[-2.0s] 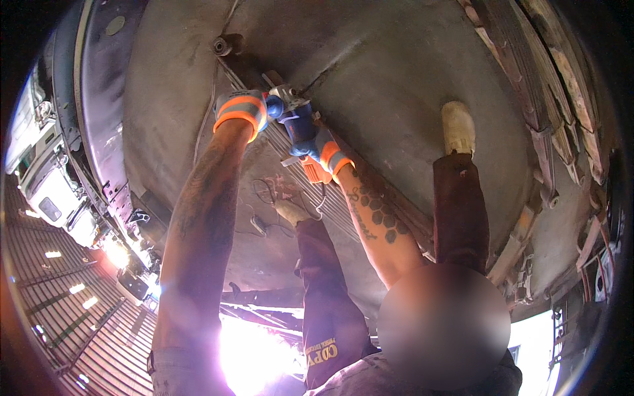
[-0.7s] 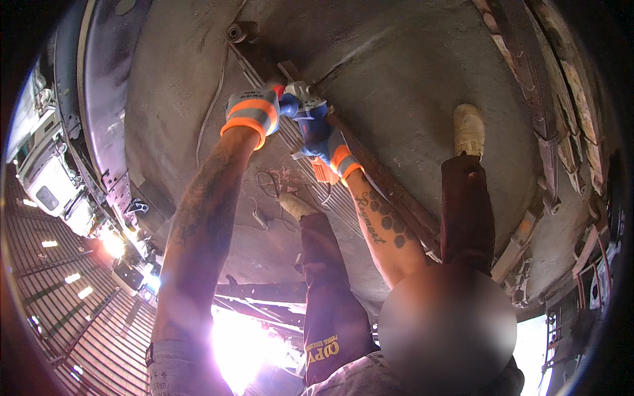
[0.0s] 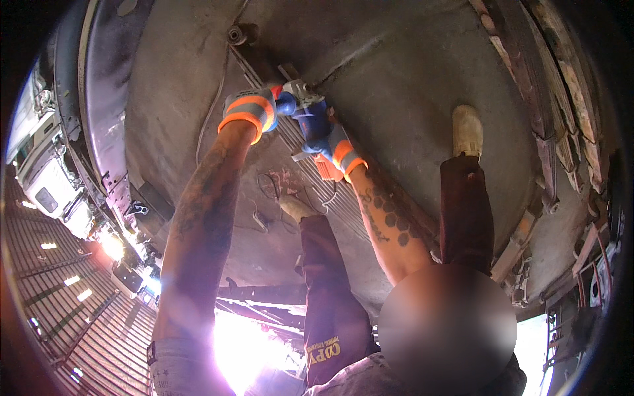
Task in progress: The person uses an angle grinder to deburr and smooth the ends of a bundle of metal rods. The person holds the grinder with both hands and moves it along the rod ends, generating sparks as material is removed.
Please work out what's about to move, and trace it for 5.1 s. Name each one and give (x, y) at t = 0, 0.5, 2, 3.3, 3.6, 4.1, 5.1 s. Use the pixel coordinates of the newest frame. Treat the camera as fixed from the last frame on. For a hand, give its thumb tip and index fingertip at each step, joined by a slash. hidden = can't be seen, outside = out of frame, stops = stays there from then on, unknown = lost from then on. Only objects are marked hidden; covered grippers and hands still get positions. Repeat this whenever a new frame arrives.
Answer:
blue angle grinder with red wire cup brush: (309, 110) (307, 108) (191, 261) (293, 258) (320, 228) (375, 210) (398, 235)
left hand: (267, 112)/(261, 108) (262, 115)/(256, 112) (165, 274)/(163, 272) (247, 250)/(250, 240) (296, 220)/(297, 204) (349, 189)/(348, 174) (379, 218)/(380, 203)
right hand: (305, 148)/(304, 123) (303, 149)/(306, 134) (202, 270)/(208, 250) (266, 262)/(291, 257) (295, 240)/(311, 238) (352, 238)/(365, 234) (376, 256)/(387, 252)

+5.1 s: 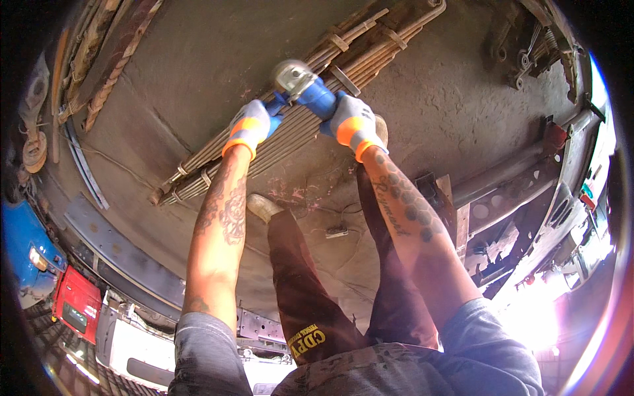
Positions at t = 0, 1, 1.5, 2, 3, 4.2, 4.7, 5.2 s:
blue angle grinder with red wire cup brush: (308, 90) (314, 85) (337, 67) (333, 73) (352, 70) (342, 64) (331, 80) (310, 93)
left hand: (280, 117)/(266, 114) (286, 114)/(270, 112) (305, 91)/(289, 89) (295, 93)/(281, 91) (320, 91)/(305, 88) (313, 89)/(300, 90) (305, 112)/(288, 110) (274, 106)/(263, 106)
right hand: (325, 125)/(333, 106) (334, 120)/(338, 103) (350, 103)/(356, 88) (341, 108)/(349, 94) (362, 109)/(364, 94) (360, 102)/(361, 93) (351, 117)/(353, 102) (310, 132)/(323, 115)

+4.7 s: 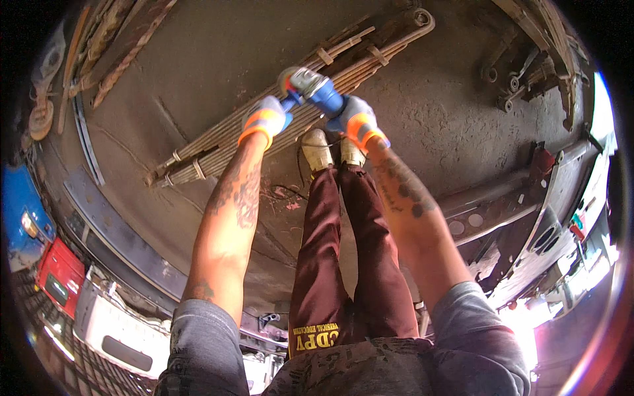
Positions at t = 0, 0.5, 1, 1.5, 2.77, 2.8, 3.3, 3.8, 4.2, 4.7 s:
blue angle grinder with red wire cup brush: (317, 89) (296, 99) (283, 107) (281, 98) (285, 101) (285, 100) (289, 99) (297, 96) stops
left hand: (291, 115)/(276, 112) (263, 107)/(254, 106) (251, 96)/(244, 97) (251, 88)/(248, 86) (256, 89)/(254, 87) (256, 89)/(254, 87) (261, 86)/(259, 84) (274, 80)/(270, 78) (287, 77)/(283, 75) (283, 81)/(279, 79)
right hand: (330, 124)/(335, 111) (293, 133)/(307, 119) (261, 131)/(277, 120) (254, 119)/(269, 107) (255, 118)/(269, 107) (255, 118)/(269, 106) (259, 114)/(273, 105) (263, 109)/(279, 101) stops

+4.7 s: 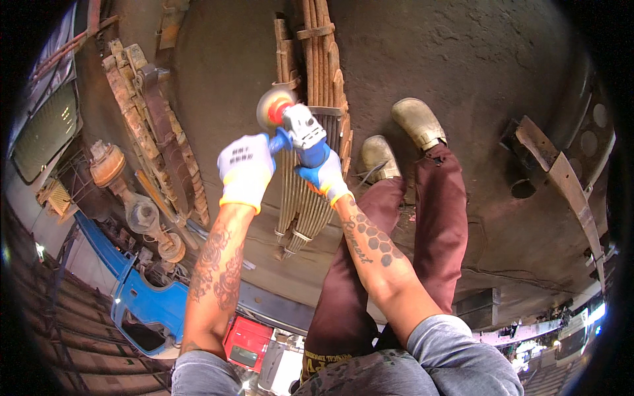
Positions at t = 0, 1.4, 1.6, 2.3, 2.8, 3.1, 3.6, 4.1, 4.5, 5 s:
blue angle grinder with red wire cup brush: (308, 138) (307, 136) (309, 132) (293, 127) (291, 126) (304, 125) (294, 126) (293, 127) (303, 123) (297, 122)
left hand: (264, 151)/(262, 151) (263, 148)/(262, 149) (264, 140)/(261, 140) (251, 144)/(246, 146) (247, 145)/(245, 147) (257, 139)/(255, 139) (251, 147)/(248, 147) (249, 150)/(246, 150) (256, 145)/(255, 145) (242, 144)/(243, 142)
right hand: (295, 169)/(305, 148) (291, 165)/(300, 150) (291, 163)/(300, 147) (283, 159)/(291, 138) (285, 160)/(292, 140) (286, 157)/(297, 136) (285, 160)/(295, 139) (287, 161)/(296, 140) (293, 156)/(302, 134) (284, 159)/(293, 137)

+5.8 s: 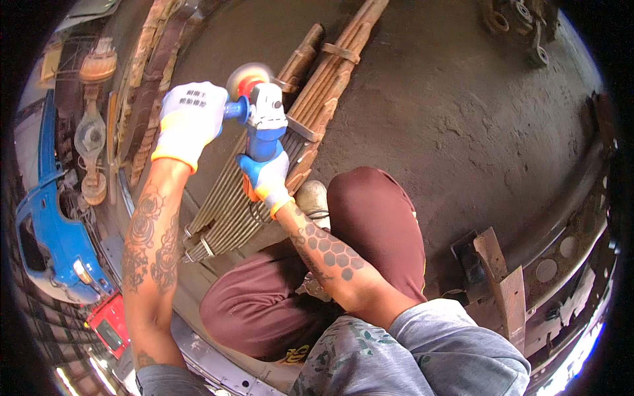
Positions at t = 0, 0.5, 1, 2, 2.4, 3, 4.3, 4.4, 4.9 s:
blue angle grinder with red wire cup brush: (266, 122) (262, 121) (271, 120) (259, 105) (255, 100) (244, 101) (246, 163) (245, 170) (246, 155)
left hand: (210, 111)/(211, 111) (208, 108)/(209, 110) (215, 105)/(217, 104) (205, 100)/(207, 96) (200, 95)/(202, 90) (199, 96)/(195, 94) (181, 155)/(182, 153) (179, 158)/(179, 156) (180, 150)/(182, 147)
right hand: (239, 155)/(255, 144) (238, 158)/(253, 147) (241, 149)/(255, 140) (244, 144)/(260, 133) (238, 141)/(257, 129) (229, 144)/(246, 133) (227, 202)/(247, 187) (228, 208)/(249, 192) (225, 205)/(253, 190)

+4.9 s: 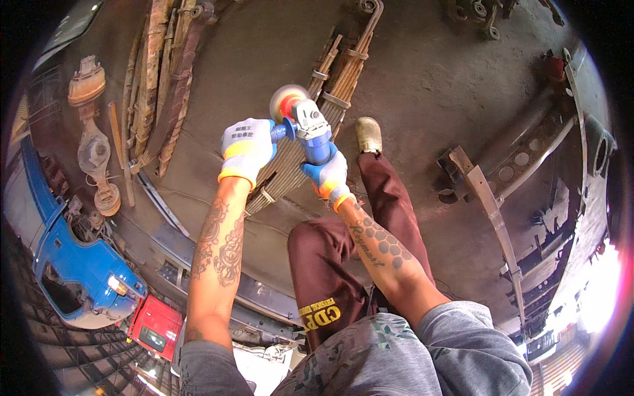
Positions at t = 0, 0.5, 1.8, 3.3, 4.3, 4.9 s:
blue angle grinder with red wire cup brush: (313, 131) (310, 132) (296, 96) (300, 84) (289, 95) (296, 94)
left hand: (269, 139)/(266, 136) (269, 134)/(266, 132) (260, 85)/(263, 82) (270, 78)/(265, 75) (253, 86)/(255, 81) (260, 86)/(259, 80)
right hand: (302, 165)/(315, 150) (299, 165)/(315, 151) (279, 116)/(298, 111) (289, 109)/(305, 101) (271, 118)/(290, 112) (276, 118)/(295, 111)

